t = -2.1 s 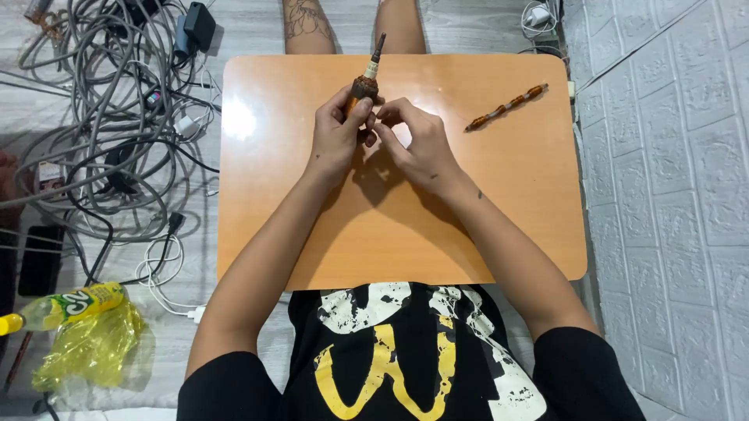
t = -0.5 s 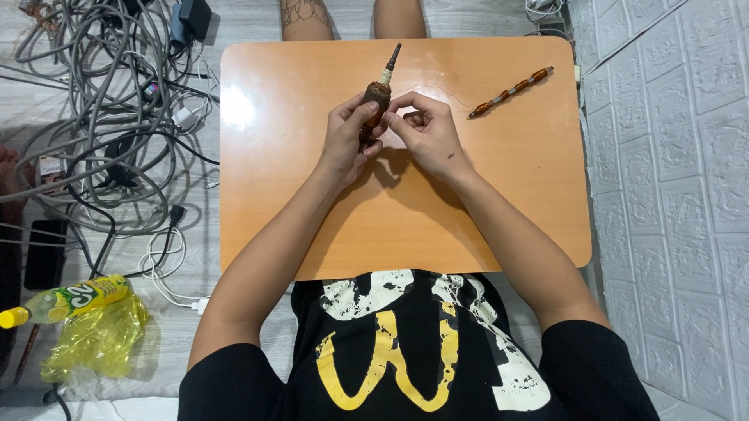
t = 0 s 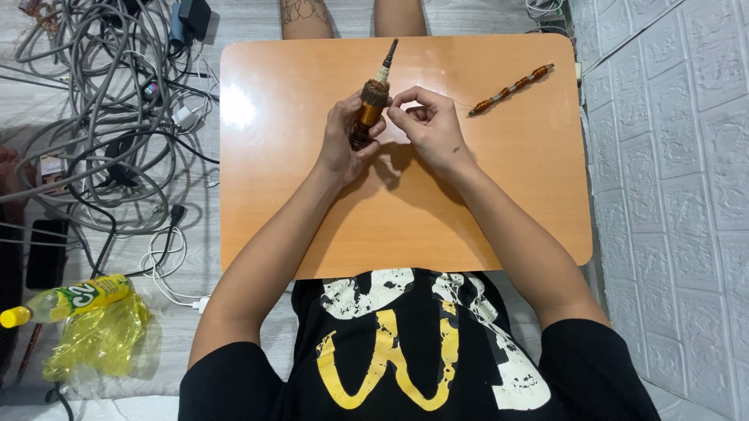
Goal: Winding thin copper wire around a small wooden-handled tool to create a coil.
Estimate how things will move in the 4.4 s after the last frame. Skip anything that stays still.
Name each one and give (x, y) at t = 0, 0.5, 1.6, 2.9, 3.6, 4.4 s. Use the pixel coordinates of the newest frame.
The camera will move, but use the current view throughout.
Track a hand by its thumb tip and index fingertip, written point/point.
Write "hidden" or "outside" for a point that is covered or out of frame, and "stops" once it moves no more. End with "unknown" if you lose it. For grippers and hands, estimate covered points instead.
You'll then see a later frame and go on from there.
left hand: (356, 95)/(381, 85) (359, 89)/(374, 92) (362, 88)/(372, 92) (368, 91)/(380, 100) (370, 91)/(384, 103) (369, 89)/(386, 103)

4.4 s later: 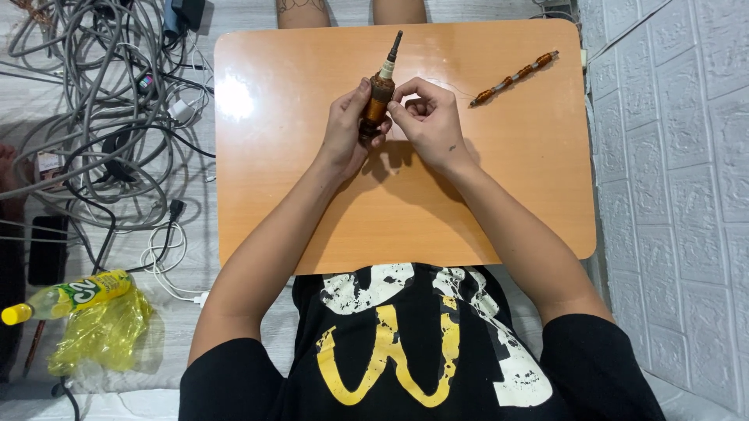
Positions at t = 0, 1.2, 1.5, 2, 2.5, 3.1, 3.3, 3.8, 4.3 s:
left hand: (365, 81)/(384, 95) (371, 84)/(383, 94) (365, 85)/(390, 86) (365, 83)/(393, 82) (379, 97)/(392, 94) (363, 84)/(383, 93) (366, 82)/(377, 89) (355, 73)/(384, 79) (347, 76)/(383, 75)

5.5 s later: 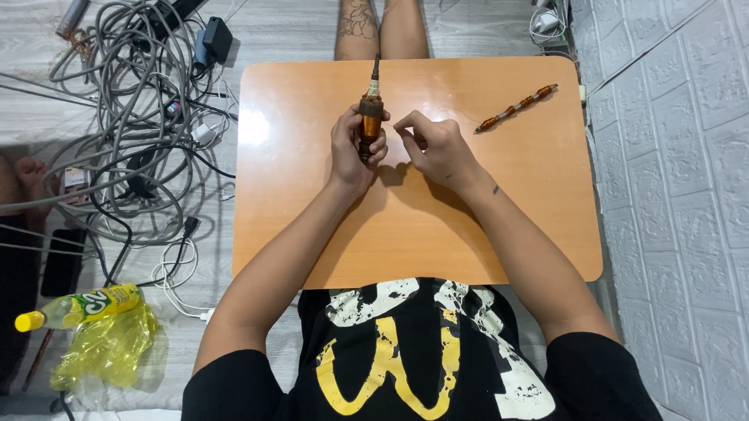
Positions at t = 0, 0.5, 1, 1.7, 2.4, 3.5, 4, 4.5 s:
wooden-handled tool with copper coil: (371, 113) (375, 116) (369, 112) (366, 114) (366, 111) (380, 101) (380, 103) (388, 112)
left hand: (357, 113)/(369, 108) (366, 117)/(374, 114) (360, 113)/(368, 109) (361, 113)/(366, 109) (354, 107)/(367, 103) (391, 114)/(388, 107) (391, 113)/(388, 105) (384, 112)/(395, 110)
right hand: (405, 133)/(398, 131) (414, 120)/(393, 115) (408, 128)/(395, 123) (413, 131)/(391, 121) (401, 121)/(397, 125) (408, 121)/(404, 116) (404, 120)/(404, 118) (411, 120)/(401, 117)

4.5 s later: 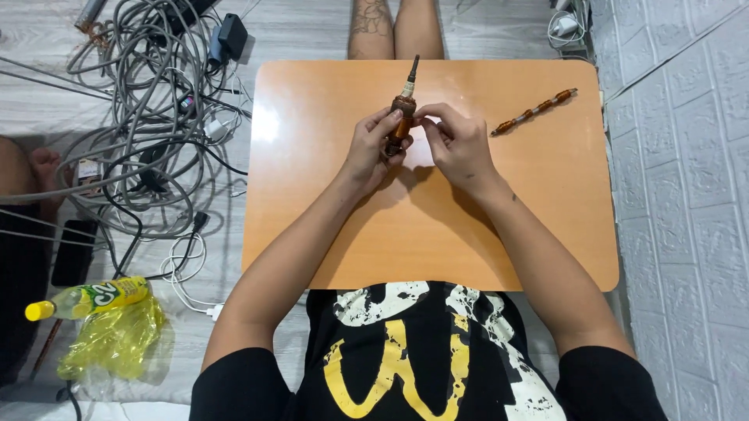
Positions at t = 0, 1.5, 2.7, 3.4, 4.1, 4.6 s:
wooden-handled tool with copper coil: (401, 112) (390, 113) (393, 115) (395, 117) (382, 114) (381, 111)
left hand: (397, 113)/(408, 110) (392, 116)/(399, 112) (385, 119)/(399, 123) (385, 111)/(397, 116) (380, 111)/(392, 118) (375, 109)/(392, 115)

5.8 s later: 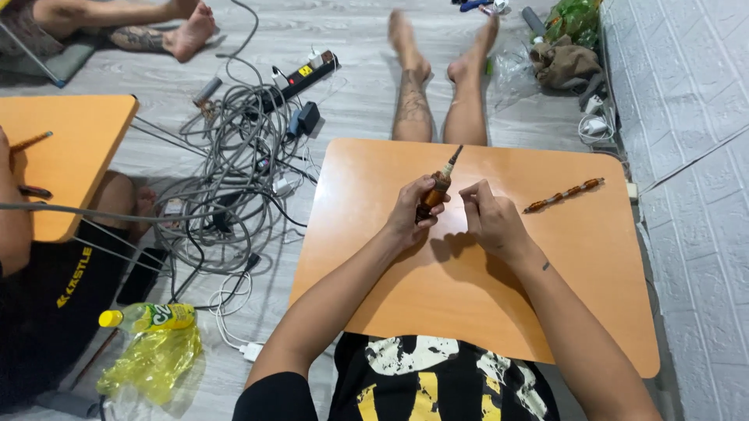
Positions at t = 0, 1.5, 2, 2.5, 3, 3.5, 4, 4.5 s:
left hand: (431, 177)/(436, 184) (431, 180)/(436, 168) (436, 186)/(444, 174) (433, 187)/(444, 184) (435, 195)/(443, 186) (434, 192)/(441, 183) (436, 186)/(446, 191) (439, 189)/(447, 191)
right hand: (468, 199)/(464, 195) (463, 210)/(457, 199) (455, 196)/(452, 197) (455, 202)/(448, 197) (462, 204)/(451, 198) stops

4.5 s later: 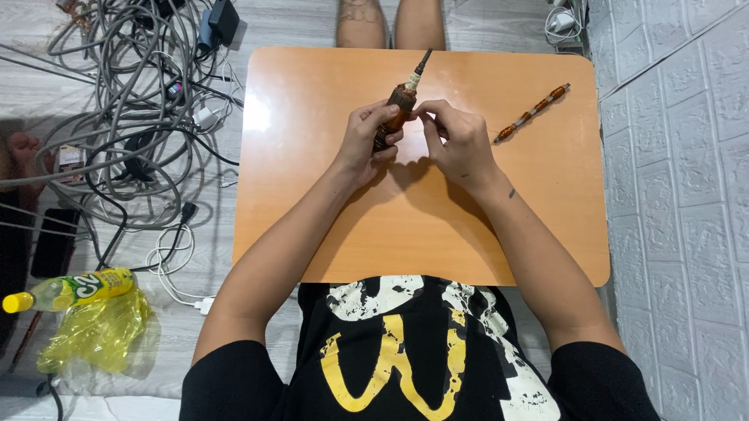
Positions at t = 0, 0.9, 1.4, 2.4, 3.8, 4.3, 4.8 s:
thin rod spool of copper wire: (531, 113) (528, 114) (526, 117) (511, 120) (503, 126) (502, 125) (497, 124)
left hand: (396, 104)/(407, 107) (388, 94)/(405, 104) (386, 95)/(400, 105) (378, 91)/(410, 96) (390, 98)/(408, 115) (390, 105)/(404, 117) (394, 91)/(403, 112)

